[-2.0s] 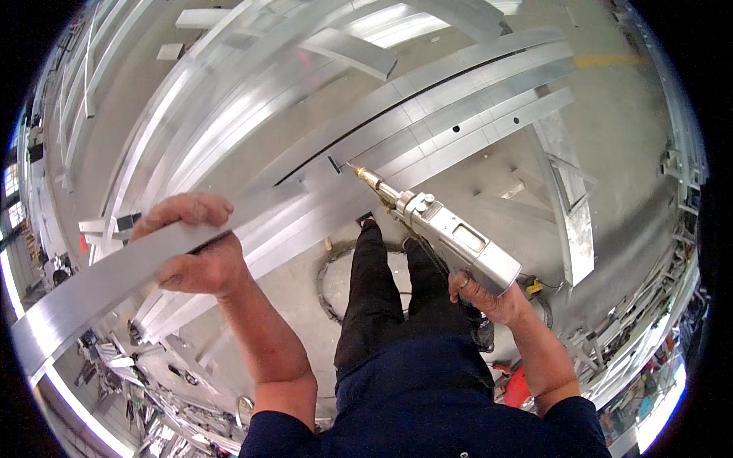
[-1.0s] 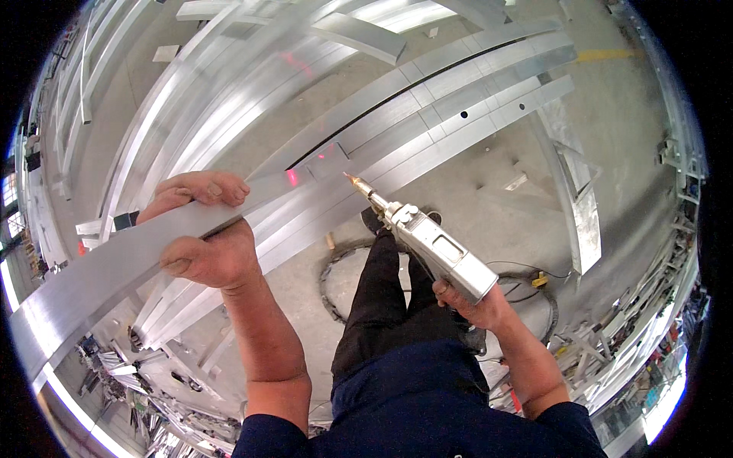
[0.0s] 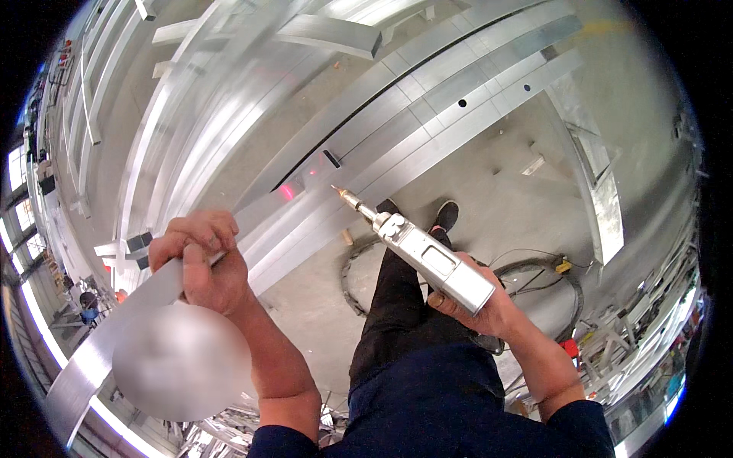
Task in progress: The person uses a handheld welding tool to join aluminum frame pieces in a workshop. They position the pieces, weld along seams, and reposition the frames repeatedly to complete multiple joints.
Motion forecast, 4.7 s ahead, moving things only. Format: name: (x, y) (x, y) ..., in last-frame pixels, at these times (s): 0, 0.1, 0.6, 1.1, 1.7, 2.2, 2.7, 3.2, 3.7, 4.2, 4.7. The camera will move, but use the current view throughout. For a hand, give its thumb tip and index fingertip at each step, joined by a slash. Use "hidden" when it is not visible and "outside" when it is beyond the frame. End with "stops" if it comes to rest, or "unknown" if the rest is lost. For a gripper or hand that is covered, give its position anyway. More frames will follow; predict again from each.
handheld laser welding gun: (424, 254) (419, 256) (417, 253) (411, 247) (412, 244) (416, 242) (407, 236) (398, 231) (397, 230) (411, 226) (430, 237)
short aluminum square tube: (174, 277) (180, 268) (205, 246) (205, 259) (208, 257) (204, 256) (202, 256) (203, 255) (198, 258) (189, 273) (185, 273)
left hand: (193, 251)/(193, 246) (188, 251)/(190, 245) (185, 259)/(194, 250) (191, 267)/(193, 261) (189, 267)/(190, 263) (193, 262)/(198, 253) (194, 262)/(200, 254) (198, 261)/(202, 255) (196, 261)/(200, 261) (212, 256)/(205, 260) (214, 259)/(187, 253)
right hand: (446, 281)/(433, 263) (425, 305)/(429, 265) (419, 306)/(427, 258) (414, 300)/(419, 252) (417, 296)/(418, 250) (417, 296)/(421, 250) (409, 285)/(412, 248) (403, 279)/(402, 248) (405, 277)/(401, 243) (414, 277)/(418, 241) (430, 286)/(434, 249)

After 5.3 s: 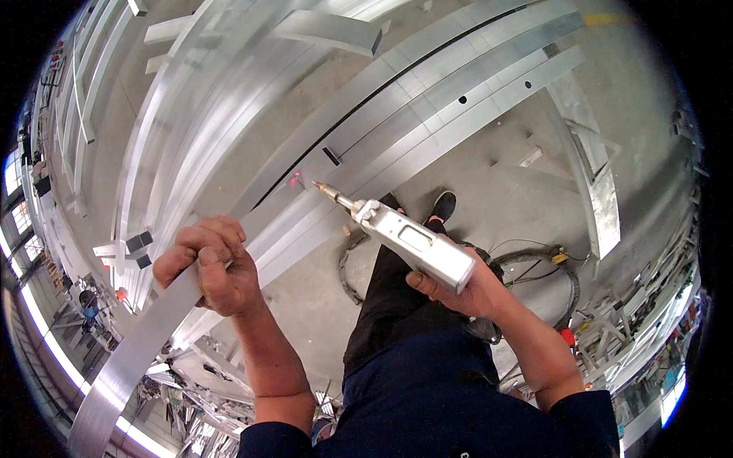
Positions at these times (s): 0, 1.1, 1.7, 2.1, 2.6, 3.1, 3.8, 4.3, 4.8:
handheld laser welding gun: (405, 236) (388, 215) (389, 215) (394, 221) (414, 224) (388, 227) (381, 230) (385, 236) (427, 255)
short aluminum square tube: (186, 292) (193, 285) (193, 283) (193, 284) (195, 278) (194, 281) (197, 278) (195, 278) (191, 287)
left hand: (209, 249)/(188, 259) (212, 254)/(192, 267) (216, 261)/(189, 261) (213, 259)/(187, 258) (204, 262)/(185, 262) (212, 261)/(186, 264) (219, 260)/(191, 263) (218, 260)/(190, 263) (214, 256)/(188, 265)
right hand: (407, 283)/(415, 254) (393, 256)/(390, 233) (394, 250)/(391, 226) (399, 258)/(396, 234) (416, 263)/(411, 247) (390, 270)/(388, 242) (378, 274)/(383, 243) (382, 278)/(391, 254) (424, 299)/(427, 266)

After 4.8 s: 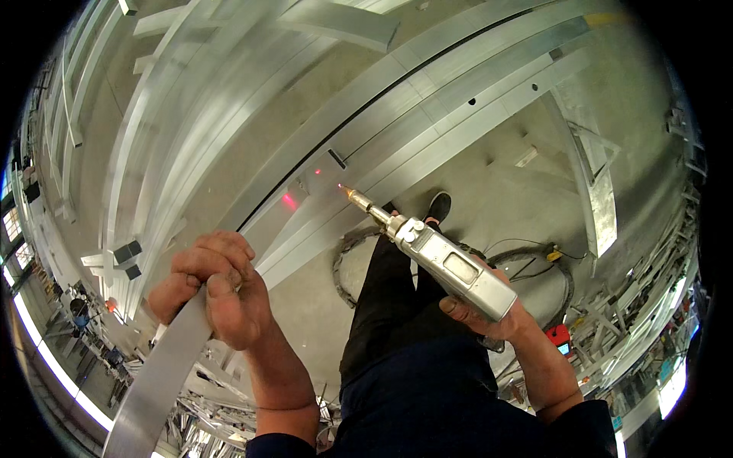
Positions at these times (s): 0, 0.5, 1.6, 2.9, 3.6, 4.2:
handheld laser welding gun: (444, 261) (575, 240) (574, 254) (573, 236) (588, 258) (573, 261)
short aluminum square tube: (197, 311) (202, 274) (269, 206) (224, 207) (258, 210) (239, 207)
left hand: (222, 273)/(191, 285) (204, 259)/(202, 260) (142, 289)/(143, 264) (125, 256)/(128, 252) (153, 284)/(154, 267) (128, 261)/(137, 258)
right hand: (444, 306)/(444, 272) (550, 261)/(559, 249) (563, 261)/(560, 261) (567, 266)/(573, 248) (577, 268)/(577, 263) (560, 269)/(560, 267)

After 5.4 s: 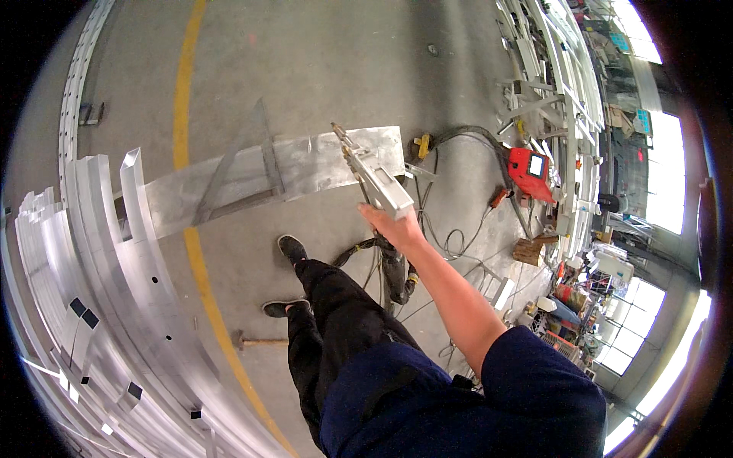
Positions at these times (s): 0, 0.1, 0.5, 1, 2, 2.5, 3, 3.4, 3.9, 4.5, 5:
handheld laser welding gun: (376, 179) (371, 175) (376, 176) (378, 178) (398, 190) (358, 230) (360, 231) (325, 301) (154, 457) (123, 430) (126, 421)
short aluminum square tube: (211, 444) (211, 442) (212, 443) (213, 443) (213, 447) (213, 452) outside outside outside outside outside
right hand: (361, 212)/(370, 209) (359, 207)/(367, 205) (361, 207)/(367, 195) (364, 209)/(369, 196) (390, 223)/(395, 203) (358, 261)/(365, 239) (362, 263)/(370, 246) (337, 332)/(328, 301) outside/(143, 445) (136, 448)/(139, 432) (136, 440)/(138, 418)

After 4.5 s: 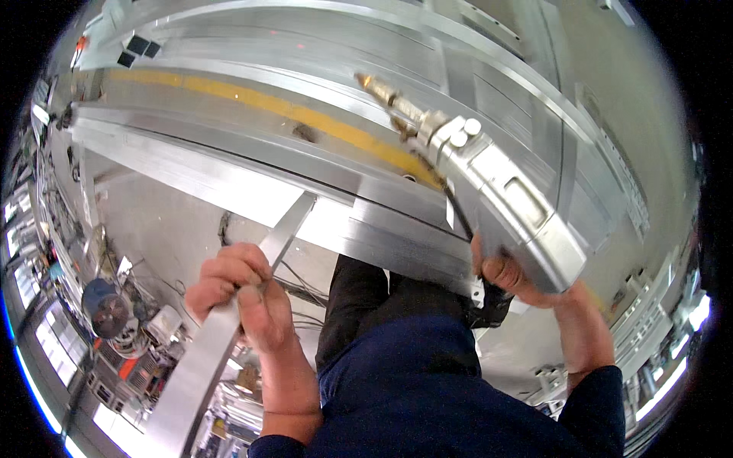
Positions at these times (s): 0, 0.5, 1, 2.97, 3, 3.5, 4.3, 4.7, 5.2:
handheld laser welding gun: (495, 195) (481, 188) (475, 220) (379, 195) (379, 195) (383, 194) (419, 224) (383, 308) (318, 311)
short aluminum square tube: (226, 318) (233, 296) (196, 312) (203, 319) (203, 319) (203, 319) (196, 318) (159, 363) (117, 285)
left hand: (249, 283)/(226, 294) (258, 277)/(235, 299) (222, 277)/(204, 291) (219, 282)/(208, 298) (219, 283)/(208, 298) (220, 280)/(207, 296) (220, 288)/(203, 290) (215, 378)/(170, 347) (211, 306)/(188, 300)
right hand: (484, 283)/(468, 249) (475, 244)/(462, 227) (473, 245)/(462, 249) (380, 242)/(385, 221) (380, 242)/(384, 221) (390, 239)/(391, 213) (422, 287)/(417, 247) (389, 342)/(387, 306) (339, 332)/(340, 300)

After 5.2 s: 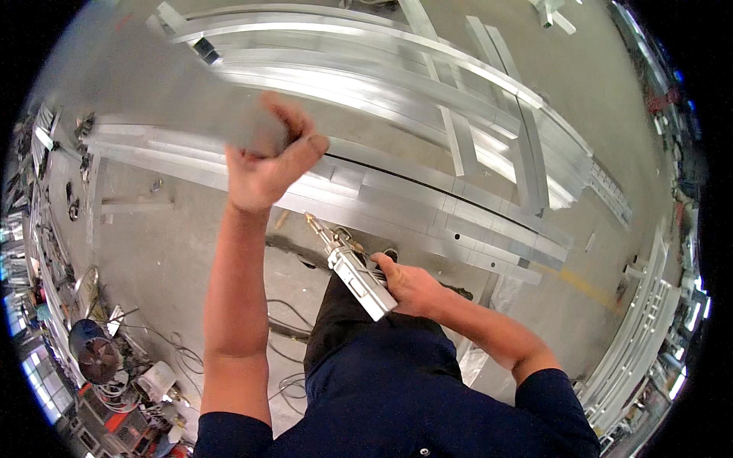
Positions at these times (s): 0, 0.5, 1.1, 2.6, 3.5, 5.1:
handheld laser welding gun: (357, 278) (353, 242) (348, 239) (417, 269) (520, 322) (358, 296)
short aluminum square tube: (235, 109) (288, 93) (305, 93) (252, 89) (596, 194) (582, 266)
long aluminum rectangular beam: (218, 153) (218, 153) (218, 153) (226, 154) (407, 186) (362, 168)
left hand: (319, 141)/(300, 133) (331, 132)/(310, 137) (334, 133)/(307, 137) (324, 140)/(311, 137) (561, 242)/(558, 229) unknown
right hand: (380, 299)/(378, 263) (371, 276)/(380, 253) (368, 272)/(376, 251) (417, 303)/(432, 269) (497, 336)/(523, 326) (331, 304)/(369, 302)

